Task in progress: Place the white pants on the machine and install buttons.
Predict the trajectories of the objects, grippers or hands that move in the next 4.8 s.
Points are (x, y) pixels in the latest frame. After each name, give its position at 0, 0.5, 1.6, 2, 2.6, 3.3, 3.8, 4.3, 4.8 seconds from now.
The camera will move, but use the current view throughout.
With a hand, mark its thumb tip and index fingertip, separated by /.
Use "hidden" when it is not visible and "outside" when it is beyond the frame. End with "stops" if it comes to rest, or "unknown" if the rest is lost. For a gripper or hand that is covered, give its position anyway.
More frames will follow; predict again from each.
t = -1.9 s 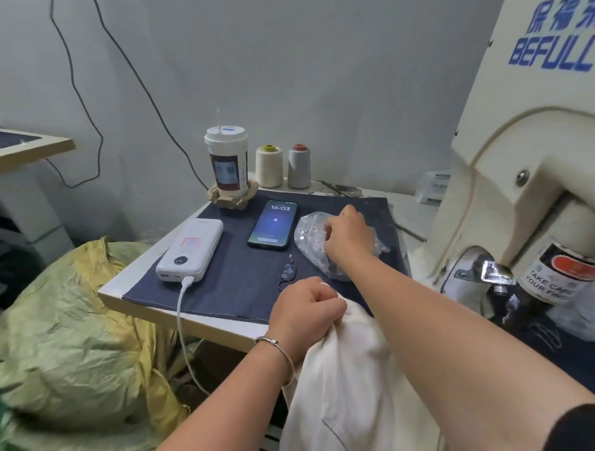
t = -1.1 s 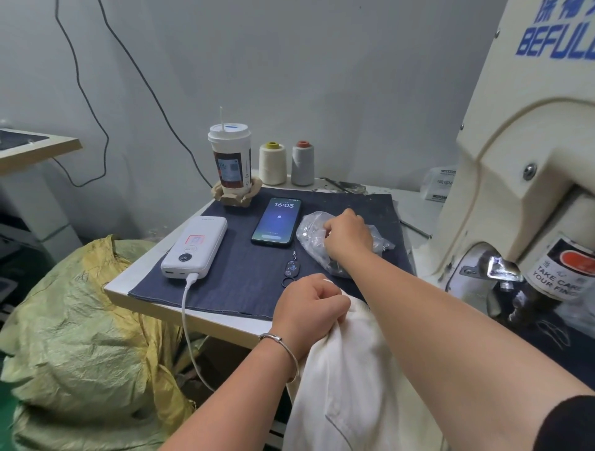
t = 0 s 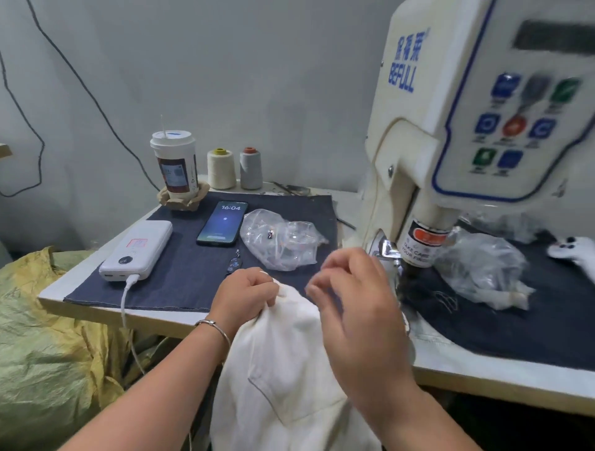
white pants: (284, 377) (286, 373) (288, 384) (288, 384) (288, 387) outside hidden outside (401, 394)
small metal button: hidden (461, 329) (398, 305) (395, 304) (399, 303) hidden hidden (430, 319) hidden
left hand: (272, 292)/(273, 303) (272, 294)/(269, 306) (271, 293)/(270, 304) (270, 292)/(271, 302) (269, 293)/(270, 304) outside unknown
right hand: (315, 282)/(316, 289) (455, 320)/(456, 334) (393, 300)/(396, 300) (391, 296)/(397, 296) (394, 299)/(395, 298) outside/(482, 449) unknown

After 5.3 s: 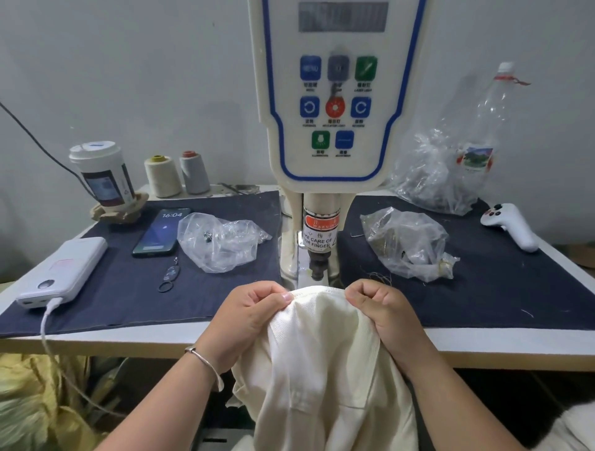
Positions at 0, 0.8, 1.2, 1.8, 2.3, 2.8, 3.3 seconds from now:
white pants: (324, 370) (323, 381) (322, 377) (323, 377) (332, 411) outside hidden
small metal button: hidden hidden hidden (317, 288) (315, 326) (300, 419) hidden
left hand: (291, 295)/(288, 313) (290, 299)/(291, 315) (288, 300)/(290, 314) (289, 298)/(291, 314) (271, 343)/(268, 352) outside/(261, 445) unknown
right hand: (343, 290)/(347, 309) (344, 291)/(346, 306) (344, 292)/(344, 307) (344, 292)/(345, 304) (362, 320)/(369, 344) (382, 428)/outside unknown

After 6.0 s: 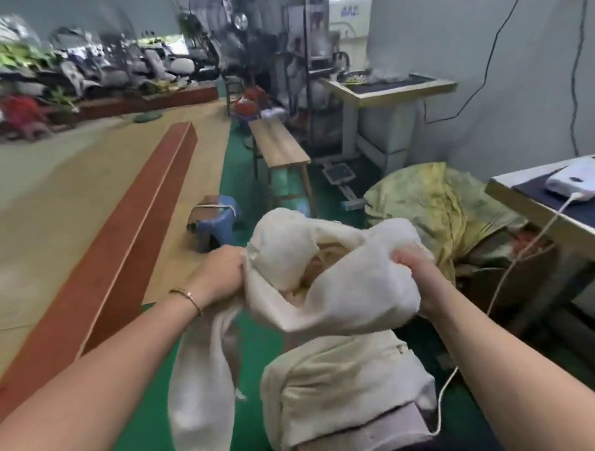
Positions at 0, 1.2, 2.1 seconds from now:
white pants: (311, 284) (364, 351) (356, 360)
left hand: (253, 265)/(246, 278) (320, 355)/(330, 351) (356, 381)/(373, 361)
right hand: (385, 259)/(385, 257) (401, 346)/(393, 337) (392, 375)/(388, 372)

